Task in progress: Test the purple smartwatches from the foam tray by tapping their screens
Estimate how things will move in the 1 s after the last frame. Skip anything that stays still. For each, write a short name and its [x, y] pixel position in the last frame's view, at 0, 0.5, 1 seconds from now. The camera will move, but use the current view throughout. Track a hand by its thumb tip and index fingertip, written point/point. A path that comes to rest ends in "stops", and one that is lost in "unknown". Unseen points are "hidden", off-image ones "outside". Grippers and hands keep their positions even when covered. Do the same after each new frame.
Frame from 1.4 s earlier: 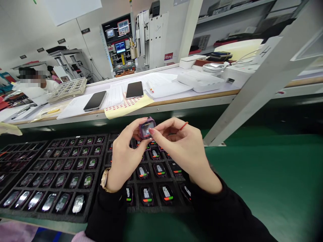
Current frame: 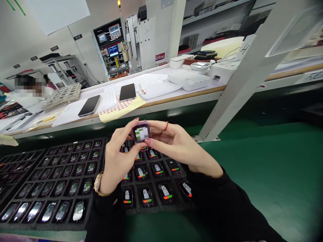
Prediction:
purple smartwatch: [142, 133] [144, 133] [148, 130]
left hand: [147, 143]/[139, 119] [148, 143]/[140, 120] [143, 146]/[131, 116]
right hand: [142, 140]/[135, 125] [144, 137]/[136, 126] [145, 142]/[140, 120]

